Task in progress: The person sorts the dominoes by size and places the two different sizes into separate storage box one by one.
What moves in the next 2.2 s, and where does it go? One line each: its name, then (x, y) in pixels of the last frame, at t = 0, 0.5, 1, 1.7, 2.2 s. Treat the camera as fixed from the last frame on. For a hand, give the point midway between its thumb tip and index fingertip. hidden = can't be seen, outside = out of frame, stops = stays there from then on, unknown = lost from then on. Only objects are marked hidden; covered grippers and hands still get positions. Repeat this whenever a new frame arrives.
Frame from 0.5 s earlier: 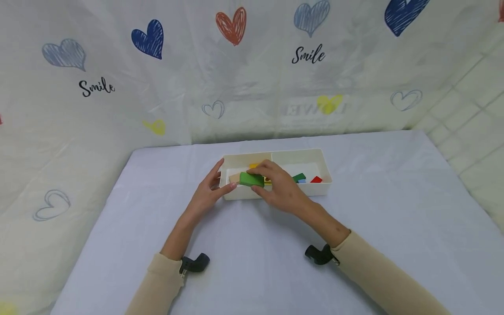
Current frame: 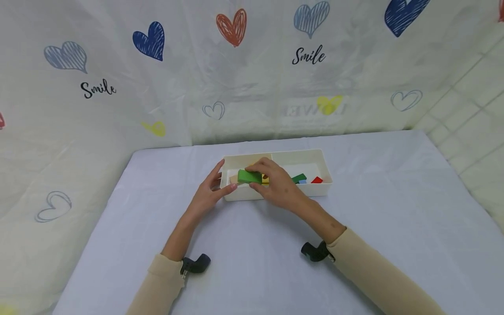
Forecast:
right hand: (253, 179) (251, 176) (248, 177) (246, 177) (253, 168)

